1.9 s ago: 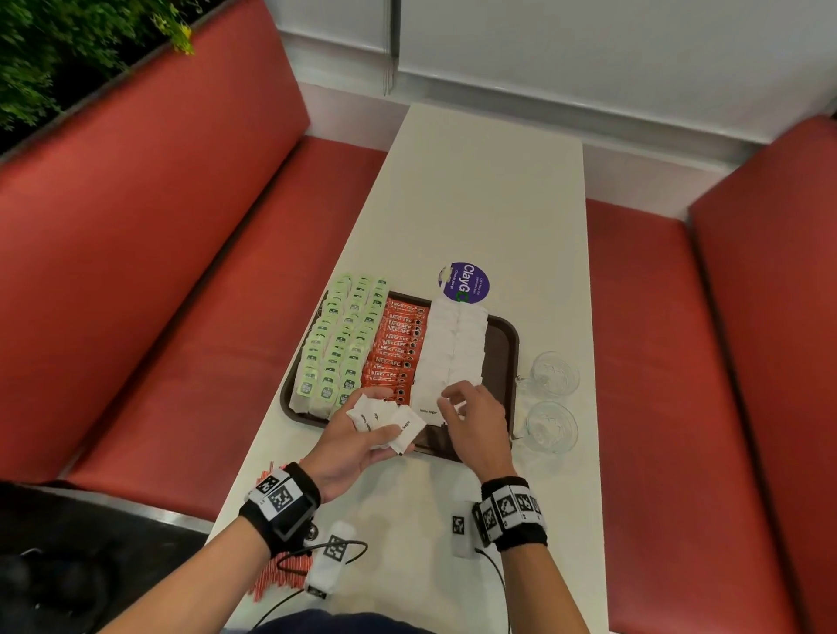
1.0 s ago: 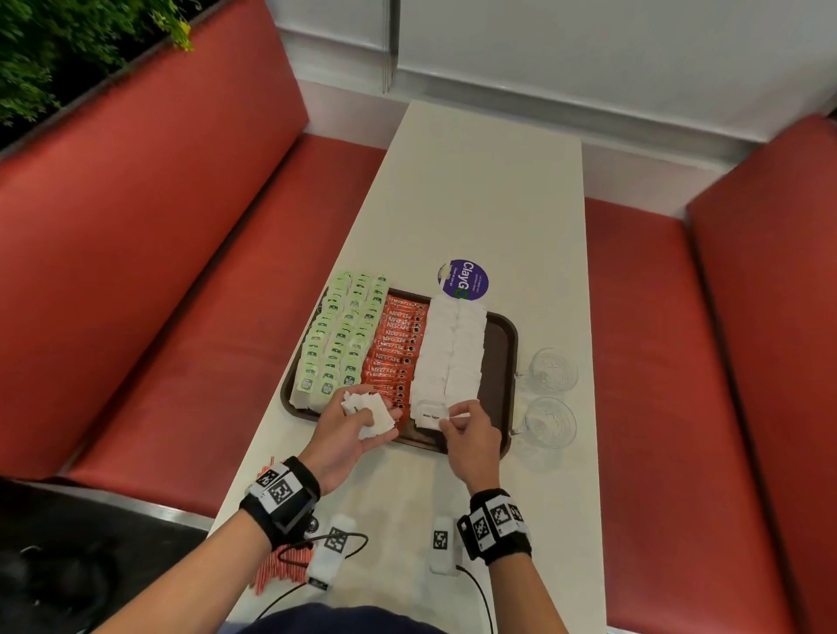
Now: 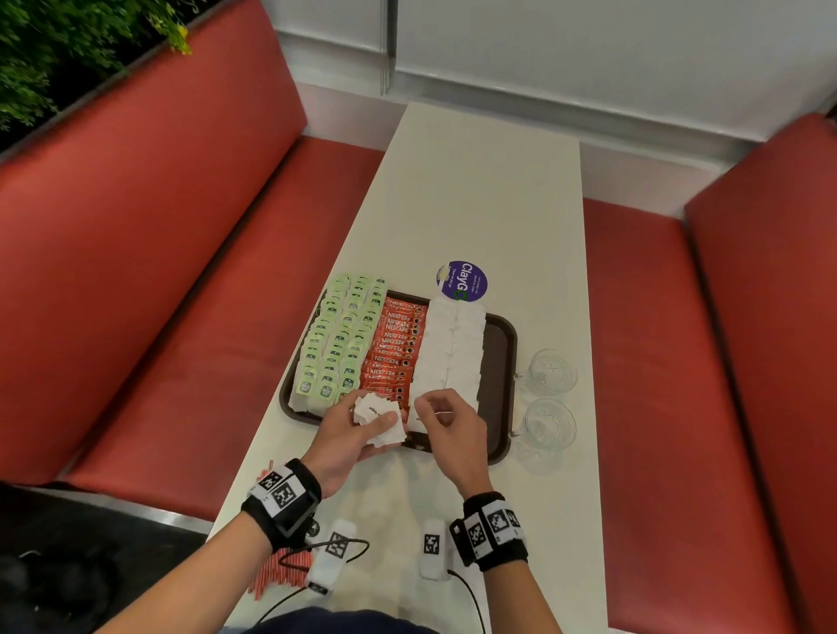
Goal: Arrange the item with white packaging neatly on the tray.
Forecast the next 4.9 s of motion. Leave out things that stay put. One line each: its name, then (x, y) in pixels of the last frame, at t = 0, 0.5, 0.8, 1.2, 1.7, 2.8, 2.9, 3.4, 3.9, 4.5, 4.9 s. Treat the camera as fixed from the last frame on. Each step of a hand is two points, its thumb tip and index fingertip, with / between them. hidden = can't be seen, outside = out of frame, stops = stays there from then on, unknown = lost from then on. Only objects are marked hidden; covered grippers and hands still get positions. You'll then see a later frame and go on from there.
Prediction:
left hand: (397, 418)/(389, 400) (415, 428)/(406, 415) (420, 430)/(411, 422) (397, 407)/(397, 401) (383, 414)/(389, 398) (410, 442)/(404, 416) (401, 431)/(398, 411) (384, 427)/(381, 408) (396, 430)/(388, 407) (392, 427)/(391, 418) (395, 429)/(394, 415)
right hand: (421, 397)/(424, 401) (420, 416)/(427, 409) (430, 431)/(434, 430) (487, 418)/(490, 415) (478, 424)/(480, 427) (422, 443)/(428, 436) (432, 441)/(436, 432) (434, 431)/(434, 424) (423, 409)/(431, 404) (486, 427)/(492, 420) (474, 435)/(479, 430)

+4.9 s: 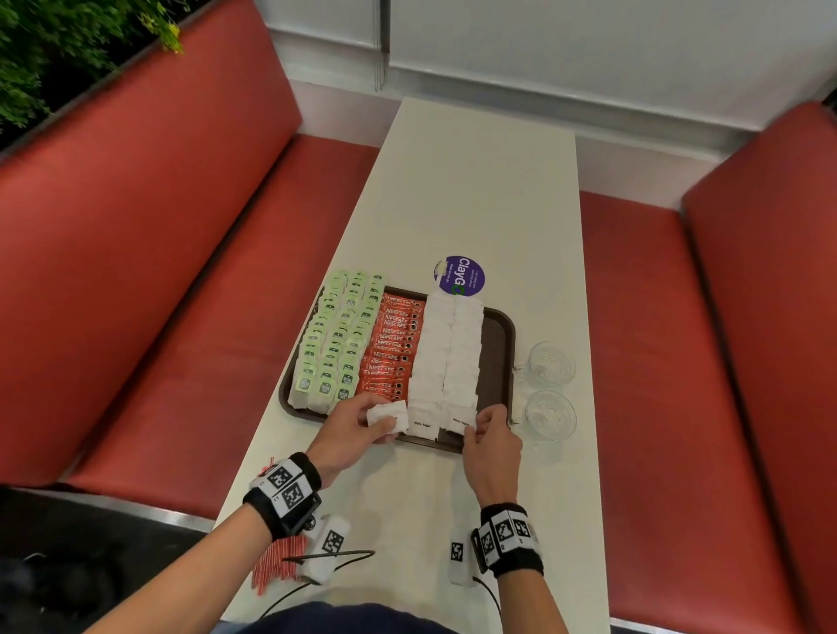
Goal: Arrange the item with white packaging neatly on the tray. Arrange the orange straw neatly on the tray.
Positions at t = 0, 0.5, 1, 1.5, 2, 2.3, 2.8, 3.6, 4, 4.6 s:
bunch of white sugar packets: (388, 417) (403, 421) (444, 413) (459, 426) (457, 425) hidden hidden hidden hidden hidden
bundle of orange straws: (277, 556) (277, 556) (277, 556) (277, 556) (277, 556) (277, 556) (236, 576) (331, 561) (350, 567) (362, 551)
left hand: (394, 423)/(393, 409) (406, 436)/(401, 410) (429, 423)/(424, 402) (442, 457)/(457, 436) (439, 448)/(445, 432) (317, 422)/(315, 430) (337, 497)/(276, 477) (352, 534)/(347, 488) (352, 519)/(352, 512) (354, 513)/(353, 497)
right hand: (473, 429)/(479, 424) (468, 431)/(476, 424) (459, 423)/(467, 412) (464, 441)/(471, 429) (463, 425)/(470, 412) (405, 433)/(410, 427) (379, 470)/(384, 472) (382, 543)/(366, 463) (387, 506)/(396, 502) (392, 508)/(397, 512)

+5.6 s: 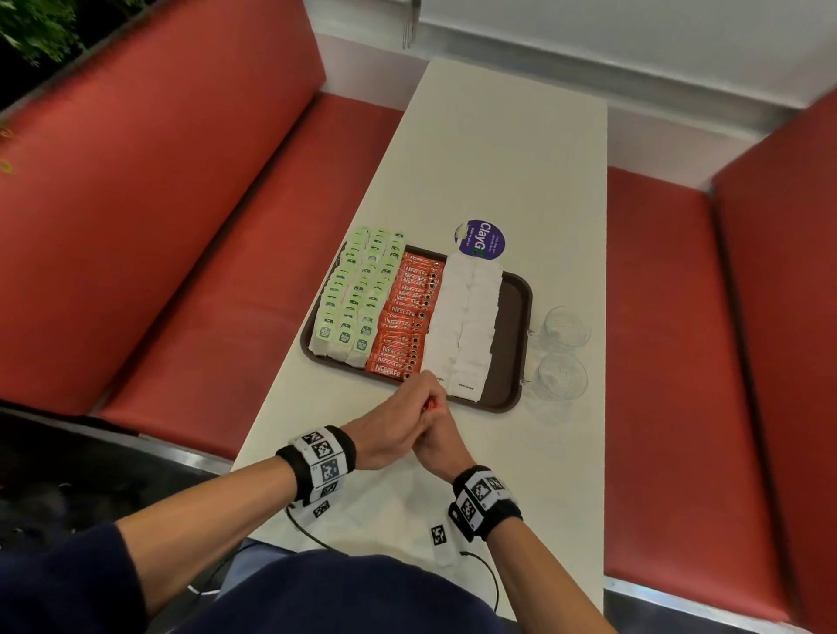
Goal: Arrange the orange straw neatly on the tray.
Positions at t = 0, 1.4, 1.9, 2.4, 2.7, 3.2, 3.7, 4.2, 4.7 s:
bundle of orange straws: (425, 409) (396, 406) (385, 346) (416, 351) (408, 405) (405, 378) (413, 379) (445, 357) (448, 349)
left hand: (435, 408)/(437, 410) (413, 378)/(419, 392) (406, 315)/(402, 344) (444, 354)/(427, 375) (438, 373)/(433, 390) (420, 330)/(435, 359) (433, 333)/(439, 367) (445, 336)/(468, 354) (441, 339)/(459, 339)
right hand: (408, 411)/(414, 398) (381, 420)/(380, 406) (423, 371)/(394, 396) (454, 339)/(427, 340) (412, 350)/(403, 317) (409, 382)/(417, 386) (410, 372)/(405, 361) (453, 353)/(446, 373) (455, 345)/(454, 367)

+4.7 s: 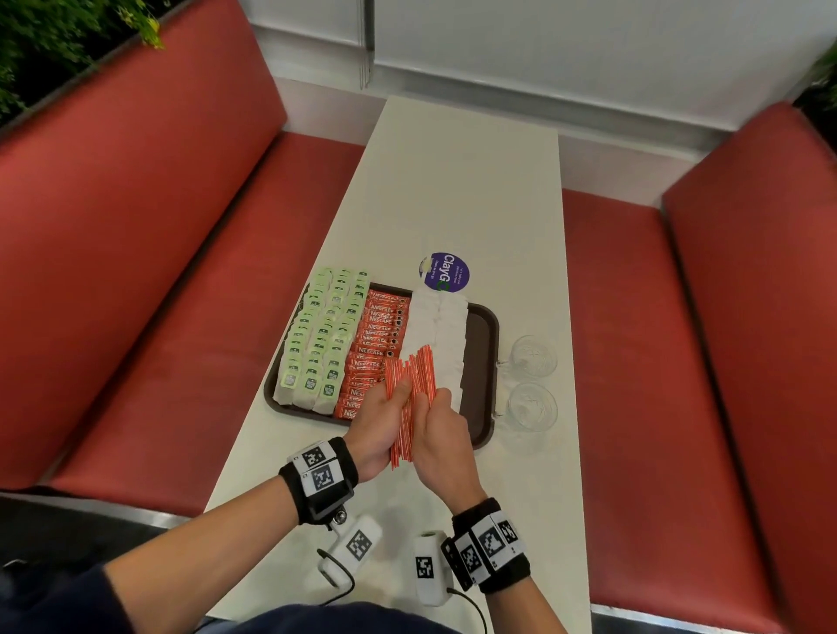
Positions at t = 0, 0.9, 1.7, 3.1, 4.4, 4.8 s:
bundle of orange straws: (408, 399) (412, 383) (419, 362) (371, 347) (407, 365) (409, 383)
left hand: (405, 382)/(424, 381) (397, 336)/(403, 358) (434, 347)/(426, 360) (389, 341)/(387, 352) (442, 330)/(417, 372) (428, 326)/(417, 386)
right hand: (419, 389)/(421, 411) (437, 390)/(427, 409) (413, 400)/(419, 410) (482, 326)/(489, 319) (430, 424)/(412, 409) (401, 422)/(412, 427)

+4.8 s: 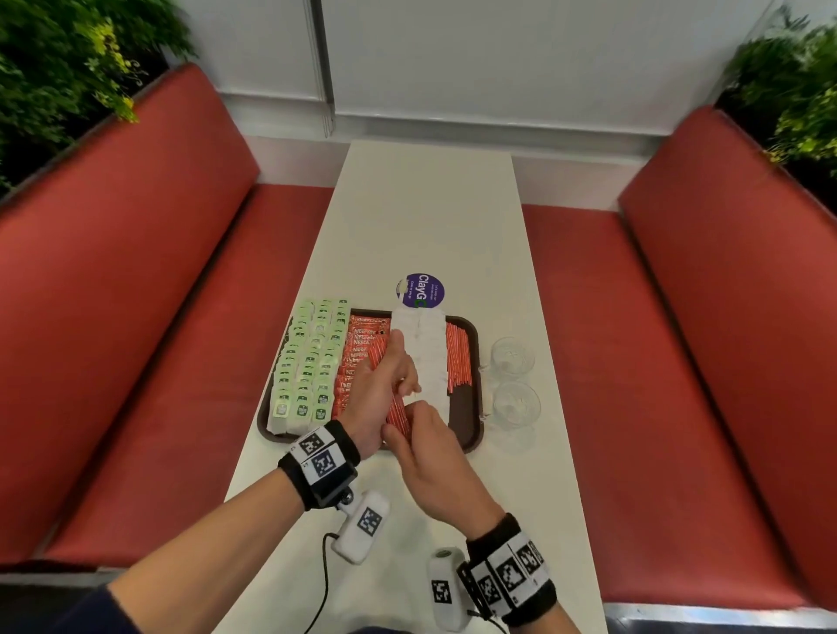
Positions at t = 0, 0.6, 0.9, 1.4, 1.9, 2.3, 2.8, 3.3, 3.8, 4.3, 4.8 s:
bundle of orange straws: (391, 390) (441, 399) (462, 387) (460, 380) (461, 376) (461, 384) (448, 308) stops
brown tray with rows of packets: (373, 379) (373, 379) (373, 379) (373, 379) (373, 379) (373, 379) (373, 380) (368, 338) (372, 305) stops
left hand: (400, 331)/(396, 388) (465, 370)/(459, 397) (458, 393)/(456, 380) (462, 401)/(469, 385) (453, 396)/(457, 405) (394, 378)/(400, 370) (312, 456)/(315, 453) (309, 400)/(318, 393) (320, 348)/(328, 348) (330, 362)/(336, 352) (476, 402)/(474, 390)
right hand: (387, 426)/(399, 431) (436, 427)/(445, 434) (435, 454)/(464, 448) (440, 453)/(457, 447) (464, 425)/(469, 403) (468, 434)/(470, 416) (445, 475)/(427, 452) (432, 414)/(417, 398) (434, 369)/(418, 360) (426, 360)/(417, 349) (546, 386)/(551, 355)

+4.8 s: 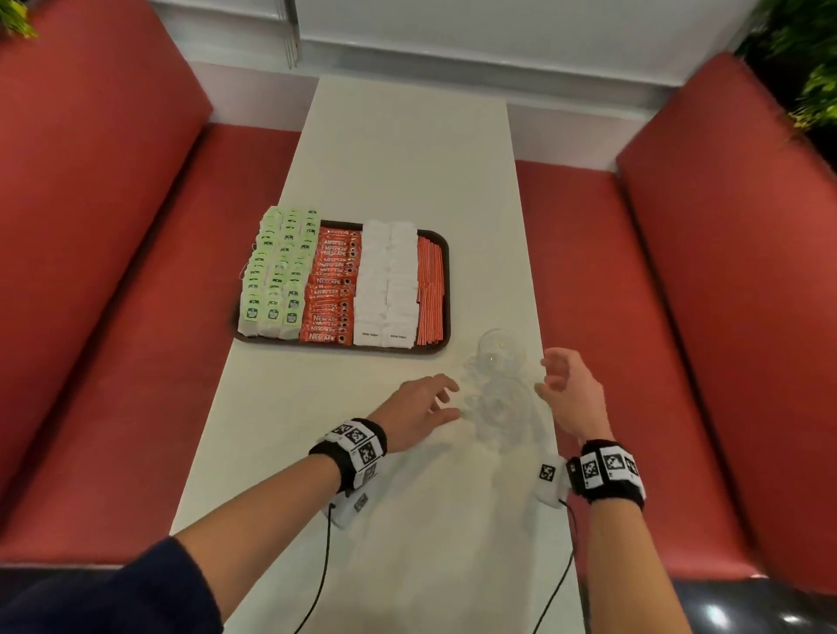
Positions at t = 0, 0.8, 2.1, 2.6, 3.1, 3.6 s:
clear glass cup: (500, 354) (509, 324) (489, 260) stops
clear glass cup: (502, 405) (485, 392) (479, 389) (481, 391) (483, 405) (497, 376)
left hand: (460, 409)/(458, 393) (453, 393)/(452, 395) (447, 390)/(447, 391) (451, 420)/(456, 417) (476, 435)/(480, 375) (464, 388)/(478, 363)
right hand: (536, 387)/(543, 353) (493, 355)/(520, 317) (481, 284)/(493, 249) (534, 347)/(533, 329) (511, 445)/(529, 421) (475, 392)/(521, 361)

